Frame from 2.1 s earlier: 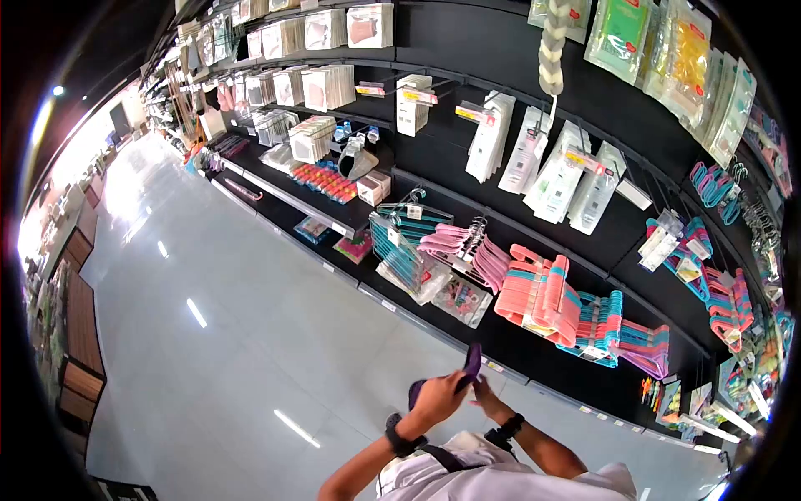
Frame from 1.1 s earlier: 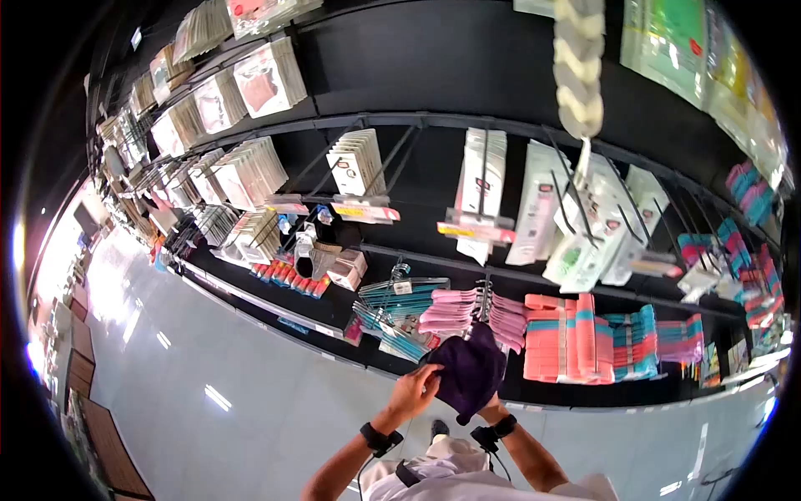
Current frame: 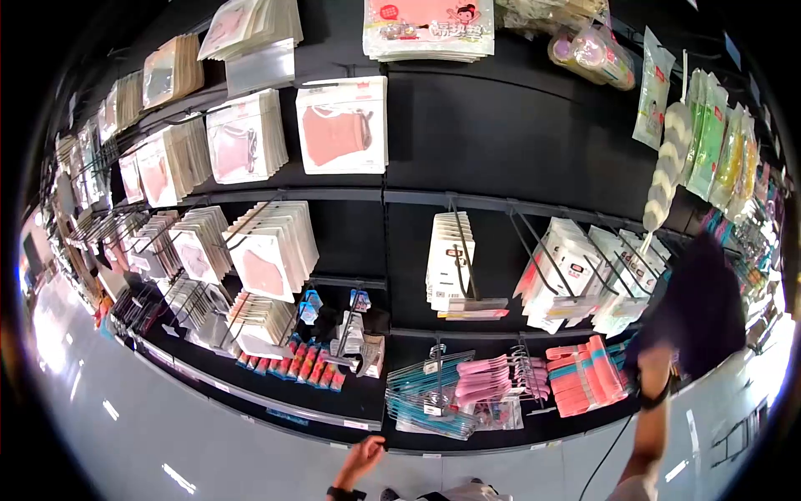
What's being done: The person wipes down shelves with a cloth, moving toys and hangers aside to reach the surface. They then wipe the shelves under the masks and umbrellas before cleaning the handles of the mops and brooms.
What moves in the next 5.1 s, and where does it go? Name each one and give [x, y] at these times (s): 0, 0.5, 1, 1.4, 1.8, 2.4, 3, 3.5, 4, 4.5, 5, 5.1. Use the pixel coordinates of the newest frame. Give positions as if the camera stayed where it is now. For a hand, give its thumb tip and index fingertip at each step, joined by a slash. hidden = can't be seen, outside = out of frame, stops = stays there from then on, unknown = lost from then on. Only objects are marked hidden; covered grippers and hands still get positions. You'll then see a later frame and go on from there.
purple cleaning cloth: [696, 307] [510, 122] [484, 117] [594, 133] [474, 91] [469, 162] [627, 176] [519, 114] [464, 103] [568, 124] [534, 110] [518, 111]
left hand: [381, 445]/[380, 435] [450, 196]/[464, 177] [458, 161]/[470, 128] [446, 201]/[459, 167] [406, 235]/[412, 197] [354, 305]/[347, 265] [340, 316]/[316, 283] [444, 182]/[454, 149] [458, 135]/[456, 103] [555, 132]/[574, 115] [520, 113]/[541, 102] [497, 117]/[513, 101]
right hand: [628, 328]/[637, 311] [507, 146]/[505, 98] [487, 143]/[483, 123] [577, 139]/[603, 118] [468, 117]/[479, 84] [487, 185]/[470, 171] [624, 187]/[642, 167] [524, 141]/[530, 122] [463, 134]/[455, 104] [566, 144]/[570, 114] [528, 137]/[526, 108] [512, 137]/[507, 109]

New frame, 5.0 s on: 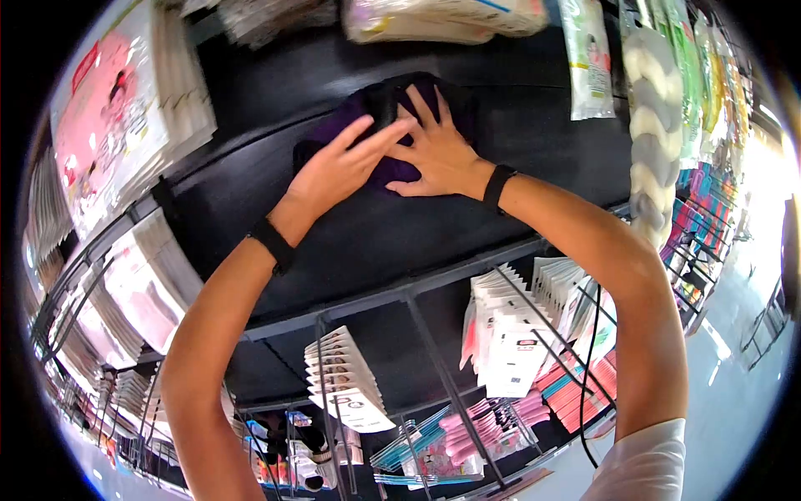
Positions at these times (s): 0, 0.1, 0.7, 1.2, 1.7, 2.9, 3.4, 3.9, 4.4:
purple cleaning cloth: [382, 135] [357, 151] [286, 252] [301, 102] [388, 219] [479, 131] [348, 220] [261, 256] [270, 336]
left hand: [358, 152]/[386, 119] [323, 178]/[339, 139] [297, 290]/[255, 252] [317, 121]/[273, 69] [400, 256]/[392, 197] [497, 179]/[518, 128] [360, 262]/[365, 205] [269, 297]/[237, 259] [235, 379]/[174, 361]
right hand: [391, 181]/[369, 138] [362, 196]/[336, 157] [298, 294]/[262, 270] [312, 134]/[277, 97] [399, 249]/[378, 216] [502, 174]/[495, 136] [386, 245]/[363, 219] [266, 254]/[242, 273] [281, 292]/[211, 291]

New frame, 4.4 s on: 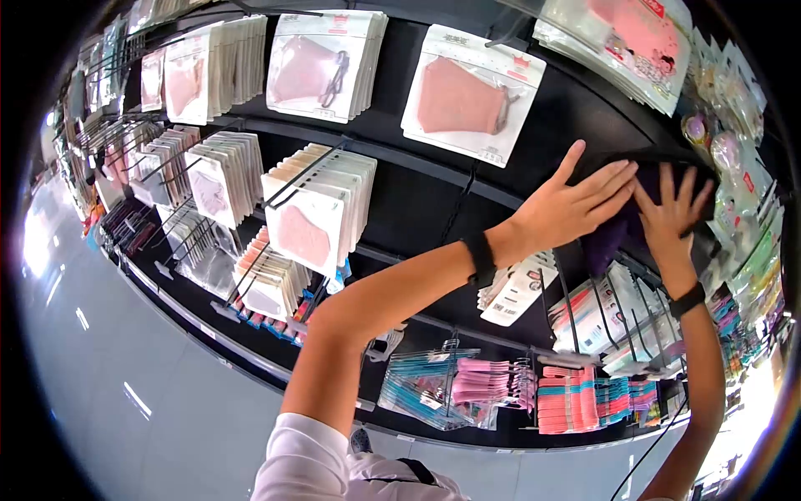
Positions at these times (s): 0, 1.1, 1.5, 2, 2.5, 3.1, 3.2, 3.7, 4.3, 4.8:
purple cleaning cloth: [632, 210] [252, 479] [157, 427] [133, 353] [131, 297] [147, 252] [146, 253] [159, 256] [161, 250] [148, 258]
left hand: [595, 214]/[625, 183] [236, 451]/[243, 442] [139, 404]/[146, 409] [117, 338]/[116, 334] [125, 287]/[126, 283] [137, 257]/[138, 253] [139, 262]/[142, 258] [166, 262]/[170, 250] [165, 256]/[169, 244] [149, 266]/[153, 252]
right hand: [643, 198]/[630, 170] [263, 484]/[264, 457] [181, 437]/[172, 419] [145, 351]/[153, 341] [145, 288]/[145, 269] [158, 269]/[156, 259] [157, 275]/[159, 267] [164, 261]/[170, 250] [165, 258]/[169, 248] [147, 264]/[149, 254]

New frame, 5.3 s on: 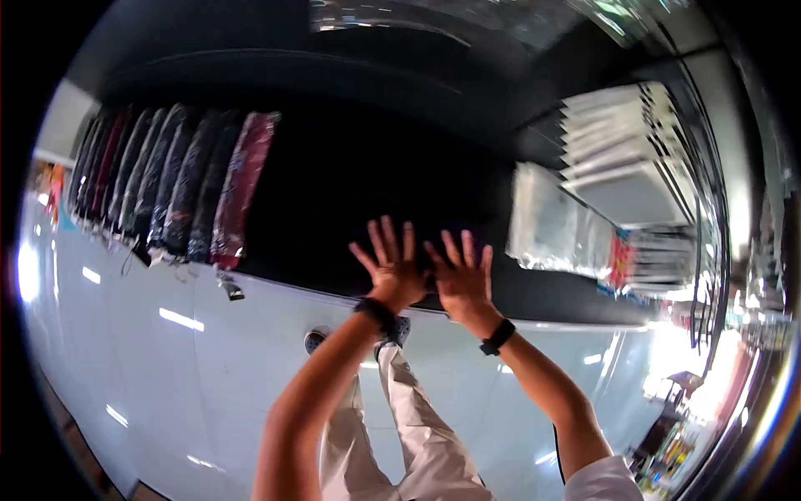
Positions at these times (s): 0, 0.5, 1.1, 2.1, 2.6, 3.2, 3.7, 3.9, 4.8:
purple cleaning cloth: [425, 266] [437, 211] [419, 103] [220, 49] [411, 108] [129, 71] [73, 91] [82, 85] outside
left hand: [428, 267]/[405, 222] [444, 201]/[426, 162] [452, 115]/[414, 85] [255, 43]/[230, 53] [392, 161]/[388, 139] [142, 60]/[158, 66] [76, 85]/[77, 102] [95, 76]/[93, 94] outside/[236, 1]
right hand: [439, 273]/[429, 241] [454, 207]/[447, 183] [456, 116]/[446, 90] [244, 45]/[228, 35] [470, 118]/[440, 84] [135, 60]/[126, 56] unknown

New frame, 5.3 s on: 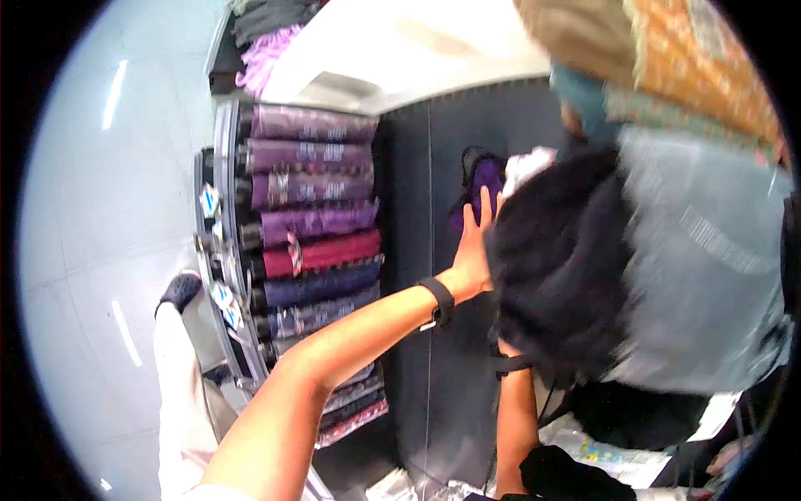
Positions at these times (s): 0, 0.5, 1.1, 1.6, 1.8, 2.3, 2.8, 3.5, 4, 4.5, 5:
purple cleaning cloth: [483, 185] hidden hidden outside hidden hidden hidden hidden hidden hidden hidden
left hand: [515, 253]/[520, 206] [513, 238]/[545, 244] outside/[324, 500] outside unknown
right hand: [504, 311]/[514, 292] [481, 351]/[495, 336] outside outside outside unknown

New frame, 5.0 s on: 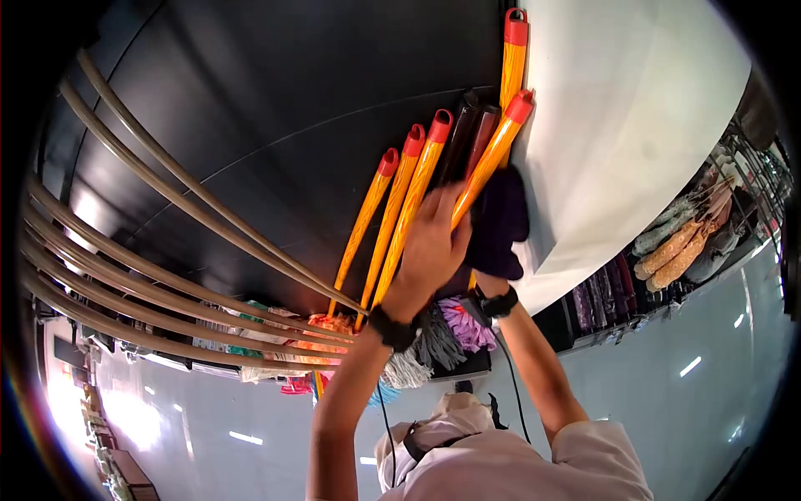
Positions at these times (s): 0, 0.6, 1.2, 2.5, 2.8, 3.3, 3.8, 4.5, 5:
purple cleaning cloth: [497, 225] [444, 279] [404, 315] [462, 248] [476, 270] [491, 295] [436, 334] [354, 354] [441, 364]
yellow-handled mop with pale gray head: [458, 213] [436, 220] [399, 256] [414, 242] [456, 218] [447, 262] [377, 326] [364, 389] [419, 246]
left hand: [466, 214]/[462, 186] [486, 191]/[477, 168] [445, 212]/[442, 187] [466, 138]/[448, 97] [535, 74]/[521, 24] [540, 159]/[541, 121] [342, 353]/[302, 328] [348, 449]/[336, 412] [465, 179]/[446, 174]
right hand: [464, 223]/[474, 194] [400, 278]/[408, 254] [381, 302]/[388, 282] [471, 224]/[470, 216] [465, 271]/[453, 273] [472, 306]/[467, 300] [395, 308]/[397, 296] [355, 352]/[358, 345] [447, 359]/[447, 354]

